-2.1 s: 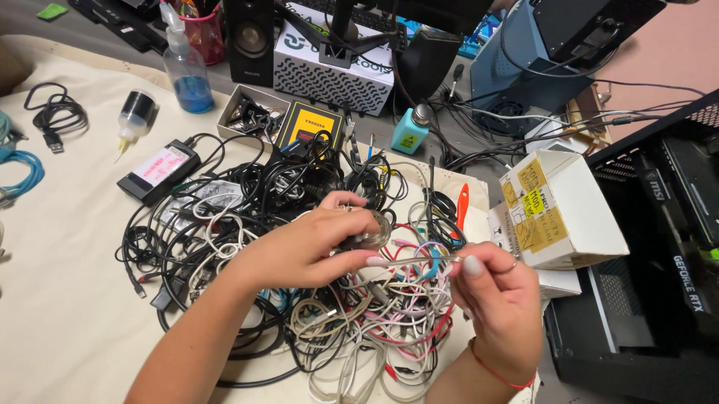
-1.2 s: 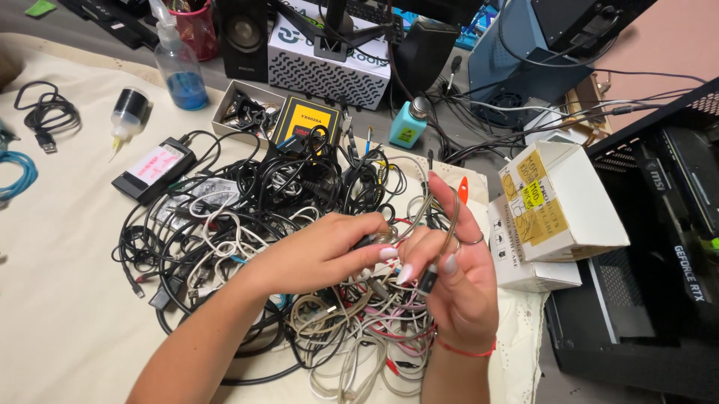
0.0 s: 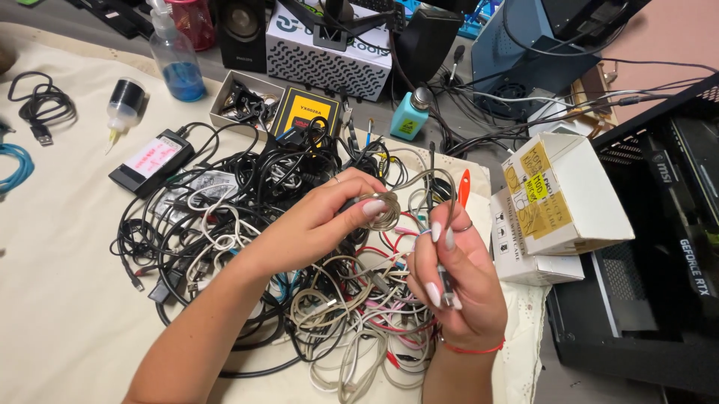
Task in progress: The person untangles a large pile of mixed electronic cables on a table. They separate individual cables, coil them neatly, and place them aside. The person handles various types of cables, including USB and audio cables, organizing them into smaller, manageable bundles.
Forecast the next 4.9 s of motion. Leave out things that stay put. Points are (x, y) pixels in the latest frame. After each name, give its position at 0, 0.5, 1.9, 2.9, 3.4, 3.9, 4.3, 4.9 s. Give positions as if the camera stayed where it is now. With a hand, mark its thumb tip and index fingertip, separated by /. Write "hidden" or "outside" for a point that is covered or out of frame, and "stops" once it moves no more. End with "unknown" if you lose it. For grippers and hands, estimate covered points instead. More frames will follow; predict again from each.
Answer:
translucent silver USB cable: (384, 210) (384, 219) (388, 209) (357, 172) (378, 198) (365, 182) (392, 196) (392, 188)
left hand: (375, 205)/(388, 209) (376, 208)/(388, 221) (380, 196)/(382, 213) (348, 162)/(353, 176) (373, 191)/(364, 196) (347, 170)/(361, 193) (379, 193)/(398, 202) (378, 190)/(388, 191)
right hand: (446, 235)/(438, 234) (416, 244)/(434, 215) (411, 200)/(406, 193) (404, 230)/(404, 191) (480, 277)/(487, 260) (488, 218)/(488, 197) (399, 195)/(404, 187) (426, 201)/(412, 184)

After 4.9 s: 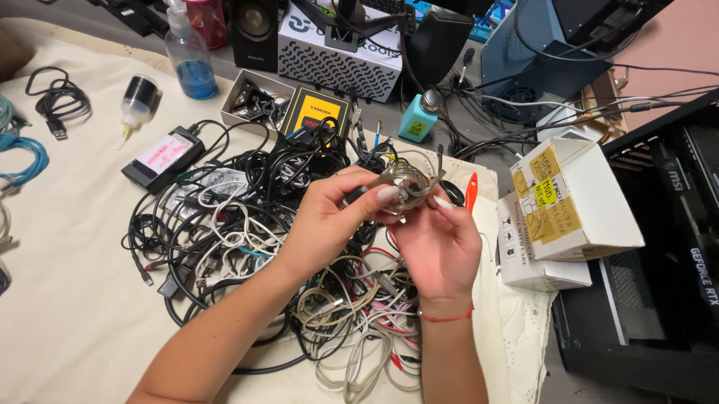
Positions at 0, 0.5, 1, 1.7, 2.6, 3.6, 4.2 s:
translucent silver USB cable: (404, 187) (402, 194) (380, 179) (391, 189) (397, 182) (395, 190) (382, 213)
left hand: (391, 189)/(401, 190) (394, 192)/(398, 194) (369, 176)/(375, 175) (377, 185)/(387, 198) (388, 188)/(392, 186) (385, 195)/(388, 176) (379, 206)/(384, 198)
right hand: (438, 201)/(425, 184) (422, 205)/(409, 201) (405, 224)/(403, 185) (485, 227)/(479, 208) (426, 211)/(410, 181) (394, 212)/(427, 179) (401, 233)/(416, 195)

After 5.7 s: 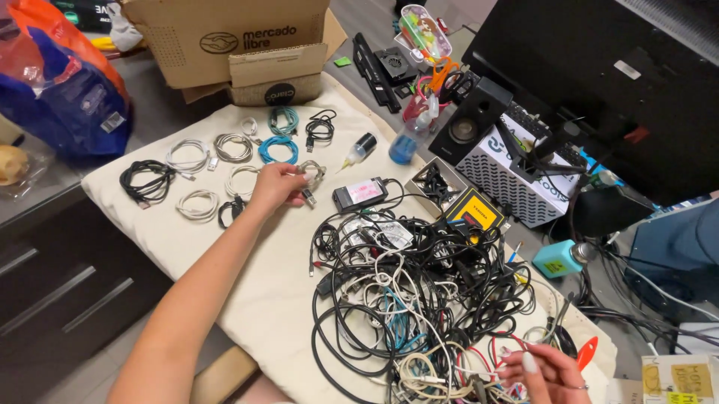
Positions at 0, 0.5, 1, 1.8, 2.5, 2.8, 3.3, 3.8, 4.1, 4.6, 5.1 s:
translucent silver USB cable: (309, 176) (327, 194) (319, 209) (338, 221) (326, 212) (326, 201) (320, 220) (322, 221) (318, 228) (320, 215) (321, 208)
left hand: (310, 179)/(303, 176) (319, 192)/(320, 194) (317, 202)/(322, 191) (330, 222)/(331, 210) (319, 207)/(319, 205) (319, 206)/(314, 199) (327, 221)/(324, 203) (324, 222)/(323, 210) (324, 230)/(327, 216) (326, 212)/(326, 203) (319, 203)/(321, 196)
right hand: (528, 367)/(531, 349) (417, 279)/(410, 268) (345, 227)/(351, 226) (357, 196)/(354, 190) (336, 208)/(347, 194) (326, 212)/(337, 206) (320, 228)/(320, 222) (321, 231)/(338, 222) (333, 240)/(346, 224) (325, 234)/(338, 229) (336, 234)/(344, 233)

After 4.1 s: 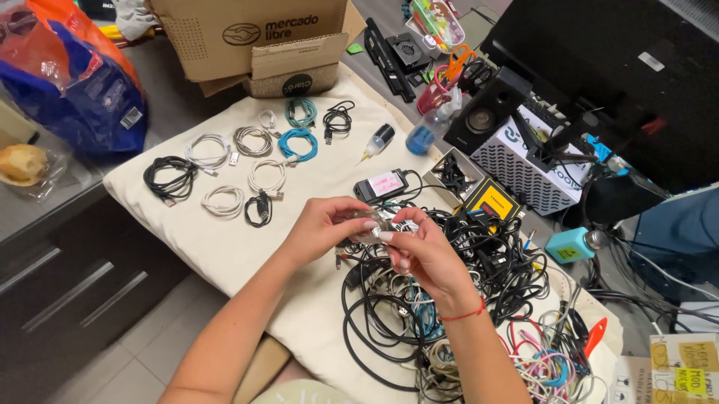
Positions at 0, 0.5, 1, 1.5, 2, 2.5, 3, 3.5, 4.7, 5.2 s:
translucent silver USB cable: (367, 226) (365, 212) (361, 203) (332, 152) (337, 146) stops
left hand: (374, 227)/(375, 213) (371, 208)/(368, 198) (360, 198)/(359, 191) (333, 154)/(331, 138) (334, 146)/(333, 134) (334, 175)/(334, 159) (365, 171)/(353, 151) (354, 191)/(356, 182) (383, 215)/(380, 208) (577, 371)/(575, 352)
right hand: (383, 237)/(393, 220) (372, 230)/(382, 225) (382, 230)/(387, 228) (466, 298)/(461, 293) (538, 388)/(536, 377) outside outside outside outside outside

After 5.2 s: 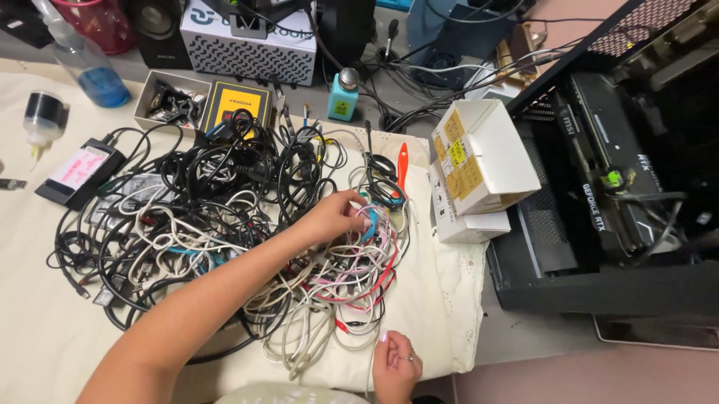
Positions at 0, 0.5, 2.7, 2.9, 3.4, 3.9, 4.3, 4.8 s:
pink cable: (359, 249) (352, 241) (160, 213) (160, 240) (181, 200) (185, 232) (178, 231) (271, 342)
small coiled blue cable: (366, 224) (346, 211) (313, 192) stops
left hand: (367, 222)/(365, 205) (355, 197)/(358, 199) unknown
right hand: (386, 337)/(387, 336) (370, 239)/(384, 207) (365, 184)/(378, 204) (306, 200)/(325, 219) (318, 222)/(321, 245) (251, 322)/(251, 319) (270, 296)/(260, 272) (392, 246)/(401, 237)

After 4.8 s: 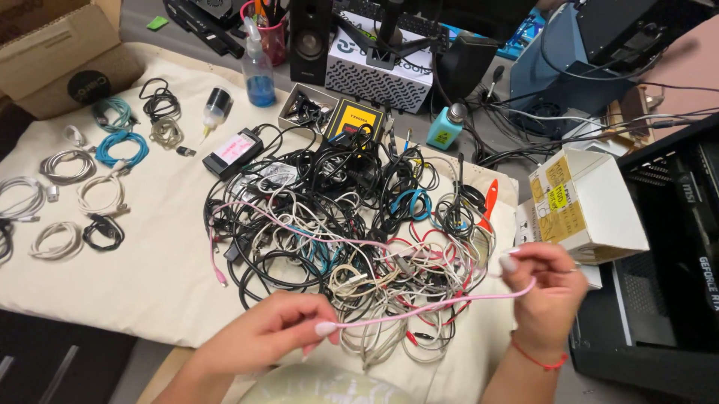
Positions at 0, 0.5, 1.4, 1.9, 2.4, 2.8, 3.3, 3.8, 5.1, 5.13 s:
pink cable: (388, 314) (381, 184) (370, 179) (393, 214) (377, 190) (392, 212) (379, 191) (385, 231) (403, 243) (400, 239)
left hand: (331, 321)/(338, 339) (268, 199)/(307, 174) (372, 169)/(394, 157) (388, 216)/(379, 236) (381, 198)/(393, 203) (391, 228)/(392, 238) (377, 195)/(397, 193) (373, 232)/(375, 245) (394, 239)/(396, 256) (394, 232)/(395, 249)
right hand: (506, 260)/(515, 253) (518, 244)/(531, 222) (368, 227)/(374, 237) (424, 231)/(424, 234) (368, 228)/(356, 224) (427, 243)/(428, 243) (378, 235)/(385, 249) (413, 239)/(421, 241) (483, 229)/(472, 234) (490, 234)/(478, 239)

